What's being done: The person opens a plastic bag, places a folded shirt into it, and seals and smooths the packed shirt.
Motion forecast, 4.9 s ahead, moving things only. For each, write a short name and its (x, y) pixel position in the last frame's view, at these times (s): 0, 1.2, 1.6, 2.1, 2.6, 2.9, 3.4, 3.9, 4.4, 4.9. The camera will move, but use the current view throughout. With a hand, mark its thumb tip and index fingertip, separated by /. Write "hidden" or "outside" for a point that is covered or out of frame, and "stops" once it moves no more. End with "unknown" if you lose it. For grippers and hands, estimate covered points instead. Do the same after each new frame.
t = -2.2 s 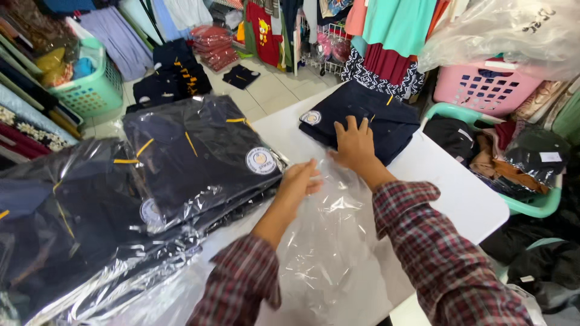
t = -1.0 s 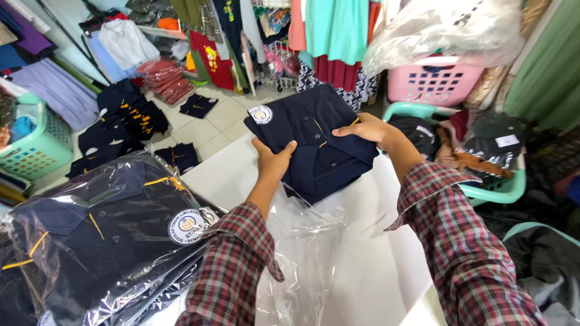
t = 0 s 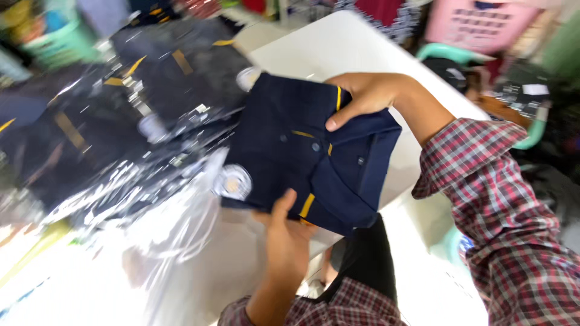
folded navy polo shirt set: (308, 152) (282, 183) (285, 188) (301, 193) (309, 177) (315, 175) (298, 210) (290, 198) (297, 202) (304, 200)
left hand: (293, 192)/(279, 178) (277, 153)/(264, 148) (271, 160)/(263, 154) (279, 179)/(275, 170) (280, 170)/(277, 161) (289, 177)/(280, 161) (279, 210)/(270, 202) (290, 215)/(267, 200) (278, 225)/(278, 199) (304, 230)/(280, 225)
right hand: (329, 129)/(317, 116) (319, 222)/(326, 233) (306, 205)/(330, 181) (326, 200)/(345, 177) (349, 176)/(349, 171) (350, 179)/(354, 165) (324, 221)/(340, 172) (296, 219)/(311, 185) (295, 211)/(317, 170) (290, 229)/(300, 193)

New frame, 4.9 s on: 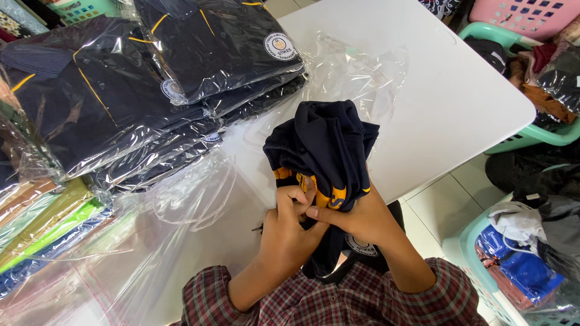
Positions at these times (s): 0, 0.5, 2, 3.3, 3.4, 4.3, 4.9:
folded navy polo shirt set: (326, 181) (320, 178) (329, 177) (475, 188) (476, 191) stops
clear plastic bag: (344, 91) (344, 91) (344, 91) (335, 111) (345, 116) (345, 77) (347, 107)
left hand: (324, 212)/(300, 204) (302, 220)/(290, 188) (343, 253)/(349, 224) (311, 130)/(306, 127) (317, 136)/(310, 120) (319, 132)/(325, 145) (291, 165)/(304, 137)
right hand: (310, 209)/(322, 173) (323, 202)/(337, 158) (322, 201)/(325, 181) (474, 210)/(480, 201) (473, 212)/(479, 192) (477, 208)/(487, 179) (475, 206)/(481, 182)

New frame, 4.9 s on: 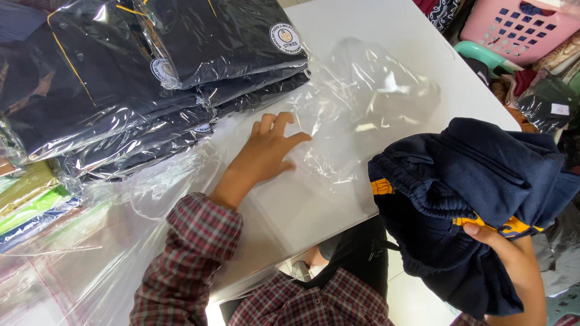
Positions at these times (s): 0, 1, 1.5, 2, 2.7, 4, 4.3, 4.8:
folded navy polo shirt set: (467, 210) (481, 231) (398, 214) (392, 227) (368, 204) (362, 199) (361, 194) (363, 184)
clear plastic bag: (353, 113) (380, 111) (345, 107) (326, 102) (305, 98) (323, 96) (328, 107) (337, 93)
left hand: (286, 167)/(304, 139) (364, 109)/(363, 112) (372, 118)/(381, 113) (347, 133)/(359, 121) (337, 135)/(348, 125) (339, 151)/(364, 142) (340, 188)/(358, 175) (334, 182)/(329, 154)
right hand: (470, 226)/(477, 201) (492, 272)/(494, 253) (410, 243)/(407, 220) (413, 257)/(404, 225) (381, 232)/(377, 175) (349, 217)/(367, 166) (346, 201)/(370, 168) (349, 191)/(365, 163)

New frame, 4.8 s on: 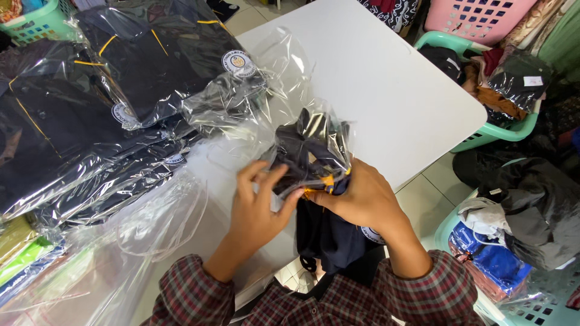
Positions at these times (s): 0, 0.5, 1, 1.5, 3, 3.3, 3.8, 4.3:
folded navy polo shirt set: (326, 190) (317, 200) (321, 204) (320, 202) (319, 184) (315, 172) (302, 162) (306, 159)
clear plastic bag: (272, 113) (257, 117) (252, 110) (246, 110) (280, 103) (284, 101) (271, 102) (274, 102)
left hand: (300, 192)/(288, 167) (280, 174)/(259, 155) (314, 154)/(307, 147) (304, 136)/(298, 135) (285, 194)/(251, 158) (269, 187)/(278, 182) (271, 180)/(280, 160) (258, 172)/(257, 149)
right hand: (311, 200)/(328, 169) (300, 212)/(318, 166) (298, 211)/(318, 167) (296, 214)/(316, 157) (309, 197)/(329, 176) (308, 178)/(331, 159) (294, 165)/(320, 145) (297, 156)/(314, 142)

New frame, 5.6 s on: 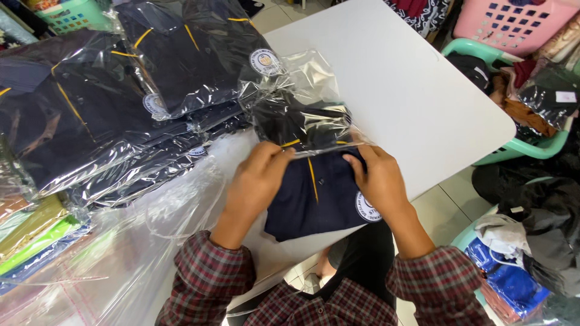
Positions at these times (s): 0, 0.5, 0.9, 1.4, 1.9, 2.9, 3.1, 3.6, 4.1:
folded navy polo shirt set: (315, 168) (321, 166) (321, 167) (315, 169) (315, 168) (337, 171) (354, 171) stops
clear plastic bag: (301, 107) (295, 118) (293, 120) (285, 122) (290, 128) (336, 135) (353, 132) (355, 135) (364, 125)
left hand: (291, 157)/(293, 157) (300, 161)/(304, 163) (297, 172)/(295, 183) (291, 173)/(296, 186) (292, 207)/(308, 196) (296, 80)/(282, 70) (307, 65)/(299, 62) (311, 62)/(305, 58) (323, 56)/(316, 41)
right hand: (342, 155)/(349, 141) (284, 195)/(282, 166) (279, 176)/(263, 139) (278, 190)/(252, 148) (273, 177)/(256, 147) (363, 179)/(386, 149) (377, 186)/(403, 157) (393, 86)/(391, 93) (431, 86)/(438, 81)

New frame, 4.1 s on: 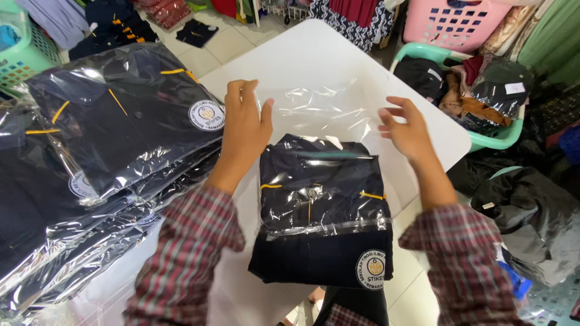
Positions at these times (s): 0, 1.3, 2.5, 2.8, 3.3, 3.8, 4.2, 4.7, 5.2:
folded navy polo shirt set: (322, 210) (312, 200) (315, 182) (315, 182) (328, 173) (328, 173) (330, 173) (334, 158) (330, 156)
clear plastic bag: (322, 161) (308, 160) (313, 154) (313, 151) (318, 148) (315, 150) (316, 147) (316, 147) (311, 144)
left hand: (265, 101)/(256, 87) (331, 256)/(345, 244) (333, 258)/(332, 224) (250, 204)/(249, 190) (269, 194)/(262, 174) (276, 178)/(276, 171) (272, 181)/(277, 179) (271, 192)/(269, 185) (258, 188)/(265, 181)
right hand: (382, 112)/(389, 104) (382, 218)/(379, 221) (375, 241)/(383, 227) (278, 265)/(271, 252) (290, 224)/(282, 204) (299, 219)/(296, 232) (283, 217)/(282, 211) (304, 200)/(298, 202) (309, 205)/(290, 187)

